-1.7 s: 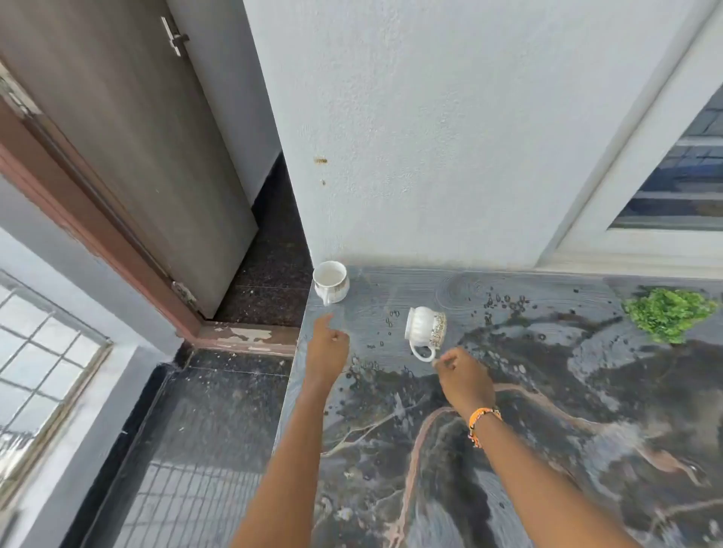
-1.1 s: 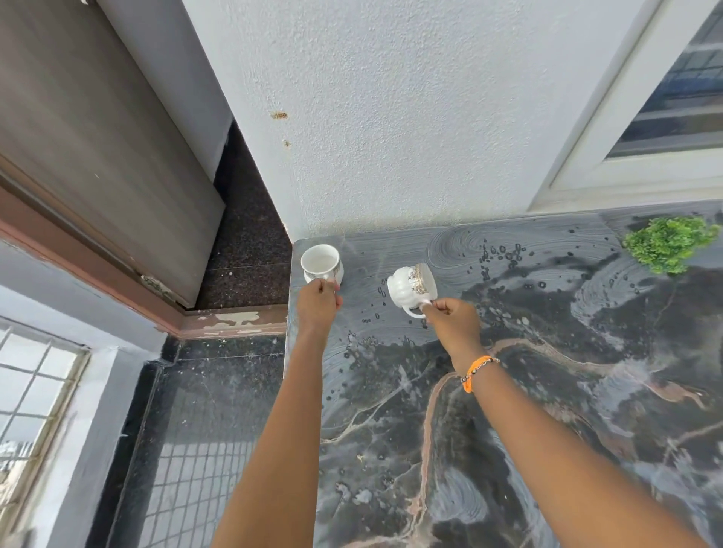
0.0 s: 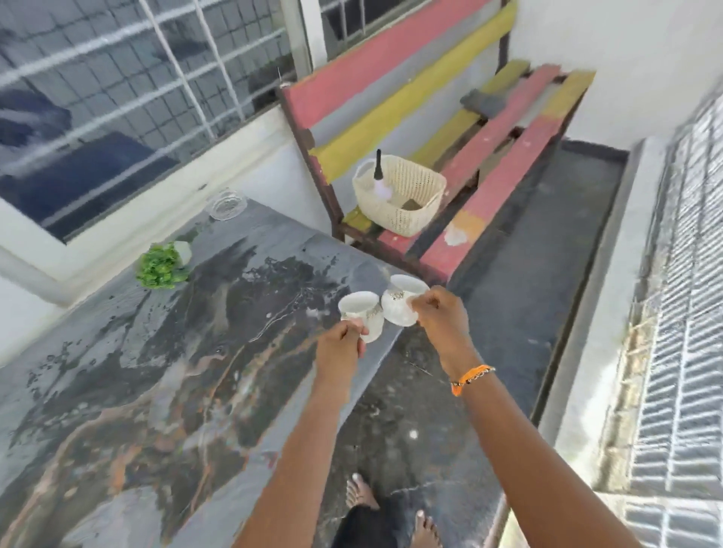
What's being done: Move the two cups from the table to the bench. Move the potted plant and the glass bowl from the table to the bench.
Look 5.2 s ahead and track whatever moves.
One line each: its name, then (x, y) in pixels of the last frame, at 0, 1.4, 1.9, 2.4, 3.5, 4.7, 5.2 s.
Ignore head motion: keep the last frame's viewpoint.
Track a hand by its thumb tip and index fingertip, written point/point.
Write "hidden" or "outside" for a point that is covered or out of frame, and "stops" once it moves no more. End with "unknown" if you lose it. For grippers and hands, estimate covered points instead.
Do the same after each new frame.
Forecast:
white ceramic cup: (360, 314) (443, 232) (442, 240) stops
white ceramic cup: (403, 299) (460, 227) stops
small green potted plant: (164, 264) (164, 264) (164, 264) (164, 264) (165, 264) (215, 229) (368, 184)
clear glass bowl: (227, 205) (227, 205) (227, 205) (227, 205) (227, 205) (264, 213) (414, 190)
left hand: (356, 328)/(366, 339) (445, 248)/(453, 248) (449, 250)/(444, 255) (412, 231)/(410, 223) (188, 242)/(194, 259) (239, 236)/(222, 242) (386, 196)/(365, 192)
right hand: (411, 300)/(422, 312) (472, 236)/(474, 233) (472, 233)/(473, 232) (417, 219)/(420, 223) (241, 231)/(222, 214) (276, 207)/(283, 210) (429, 186)/(430, 190)

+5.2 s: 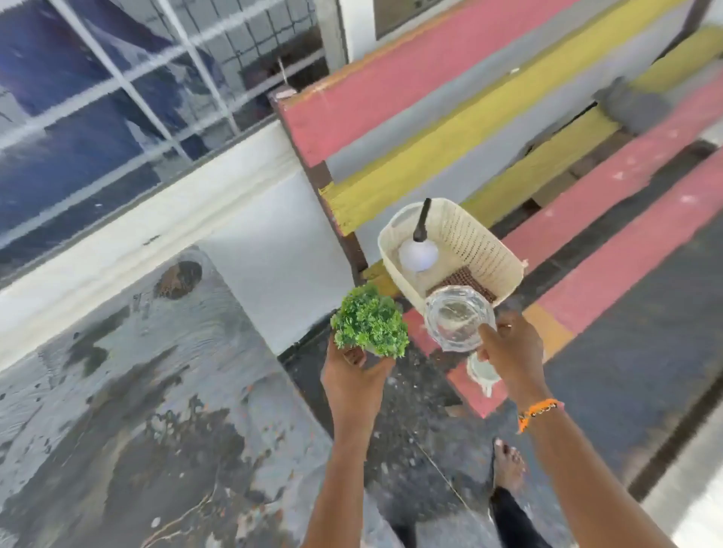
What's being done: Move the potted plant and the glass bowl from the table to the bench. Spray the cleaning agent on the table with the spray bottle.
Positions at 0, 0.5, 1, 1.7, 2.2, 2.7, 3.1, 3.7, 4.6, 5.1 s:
small green potted plant: (369, 323) (579, 296) (568, 292) (562, 306) (565, 300) stops
clear glass bowl: (459, 318) (609, 310) (589, 301) (588, 296) (594, 294) (594, 294) (594, 294) (594, 294) hidden hidden
white spray bottle with black trigger: (419, 247) (419, 247) (419, 247) (419, 247) (419, 247) (422, 250) (417, 255) (401, 385) outside outside
left hand: (394, 354)/(364, 331) (597, 332)/(564, 319) (578, 313)/(559, 301) (560, 331)/(543, 306) (542, 306)/(535, 295) (448, 300)/(444, 290) (436, 319)/(437, 308) (346, 437)/(345, 424) unknown
right hand: (484, 327)/(484, 332) (633, 317)/(644, 319) (616, 307)/(613, 303) (617, 309)/(618, 302) (580, 275)/(577, 276) (442, 243)/(435, 228) (425, 245)/(419, 238) (350, 360)/(369, 358) outside outside

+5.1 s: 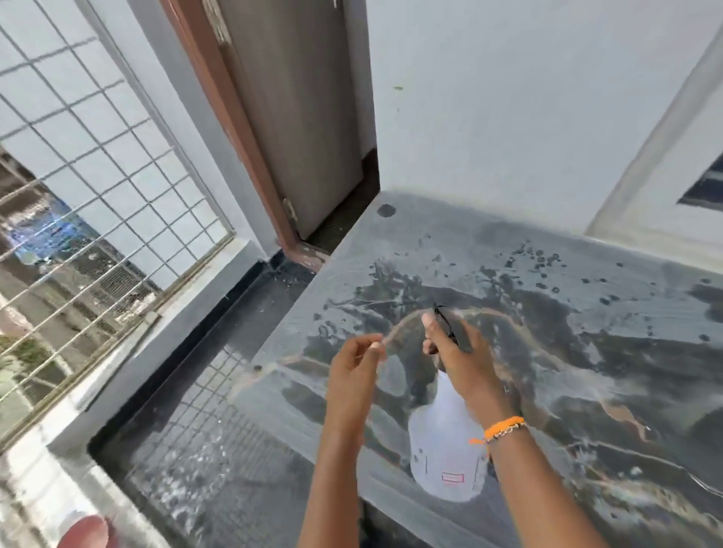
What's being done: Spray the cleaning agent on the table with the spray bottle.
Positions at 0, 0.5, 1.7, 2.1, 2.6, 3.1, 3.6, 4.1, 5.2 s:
white spray bottle with black trigger: (447, 429) (403, 322) (631, 396) outside outside outside (588, 519) (449, 488) (319, 534)
left hand: (378, 344)/(385, 336) (356, 299)/(361, 271) (544, 392)/(552, 341) (646, 433)/(654, 373) (650, 442)/(657, 371) (713, 506)/(719, 425) (538, 431)/(529, 365) (401, 413)/(382, 351) (298, 430)/(266, 382)
right hand: (423, 316)/(428, 345) (394, 241)/(394, 260) (631, 289)/(624, 304) outside outside outside (655, 423)/(648, 439) (461, 375)/(461, 394) (280, 420)/(284, 435)

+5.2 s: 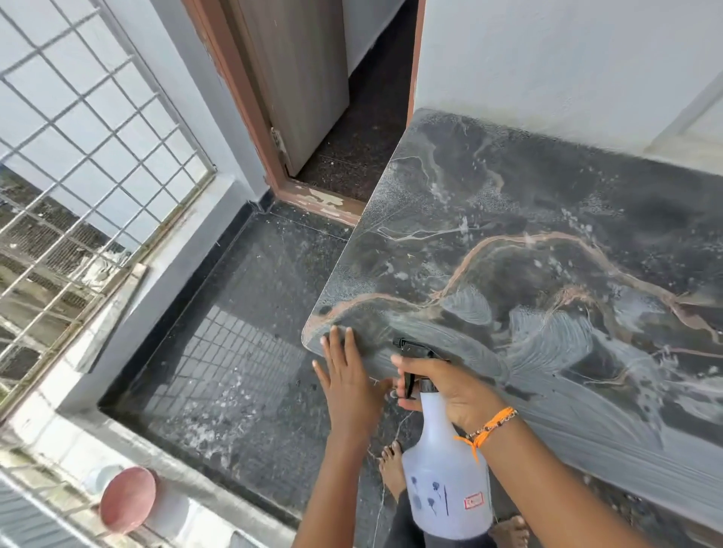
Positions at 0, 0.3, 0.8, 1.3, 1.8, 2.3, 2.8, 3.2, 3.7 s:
white spray bottle with black trigger: (444, 463) (509, 509) outside outside outside outside outside outside outside
left hand: (388, 371)/(345, 326) (459, 397)/(416, 334) (578, 471)/(569, 393) (721, 536)/outside outside outside outside outside outside
right hand: (387, 362)/(396, 376) (473, 392)/(471, 407) (629, 472)/(624, 473) outside outside outside outside outside outside

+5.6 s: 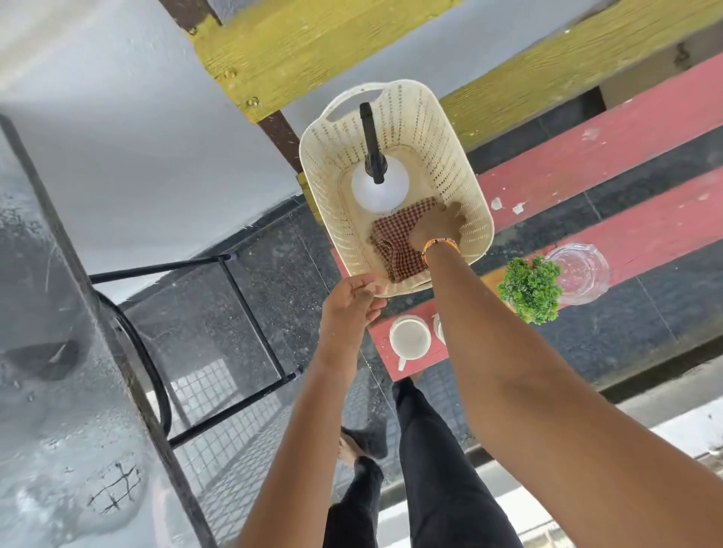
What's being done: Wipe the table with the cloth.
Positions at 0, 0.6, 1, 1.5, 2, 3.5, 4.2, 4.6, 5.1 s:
red checkered cloth: (404, 238) (338, 271) (131, 524) outside outside outside outside outside outside
left hand: (369, 287)/(379, 274) (374, 348)/(341, 281) (120, 522)/(149, 491) outside outside outside outside outside outside
right hand: (422, 224)/(440, 212) (332, 282)/(349, 275) (70, 495)/(65, 490) outside outside outside outside outside outside

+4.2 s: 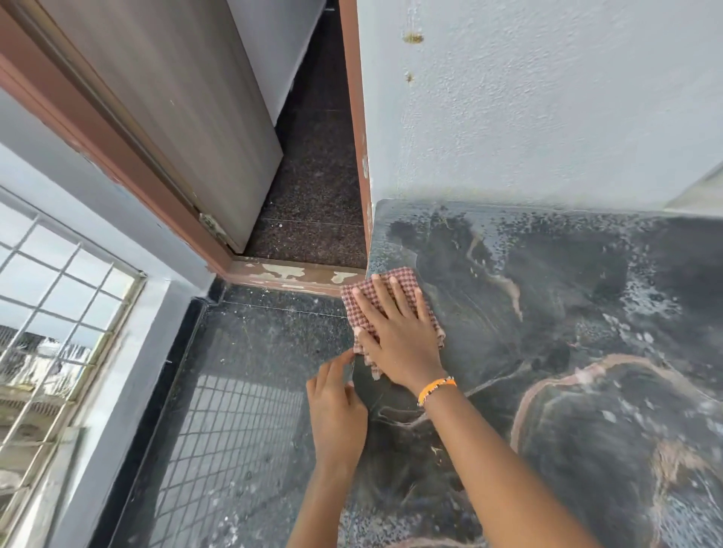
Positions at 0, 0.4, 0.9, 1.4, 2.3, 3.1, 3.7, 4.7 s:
red checkered cloth: (392, 316) (502, 285) (405, 233) (542, 253) (649, 259) (572, 338) (440, 367) (567, 462)
left hand: (343, 390)/(352, 350) (371, 362)/(362, 323) (394, 362)/(370, 324) (393, 345)/(361, 302) (504, 426)/(478, 345) (497, 448)/(461, 367) (367, 454)/(369, 385) (502, 501)/(498, 421)
right hand: (361, 328)/(361, 291) (470, 279)/(491, 249) (375, 232)/(379, 203) (509, 242)/(530, 220) (616, 246)/(633, 221) (544, 353)/(544, 308) (401, 379)/(409, 334) (530, 482)/(516, 424)

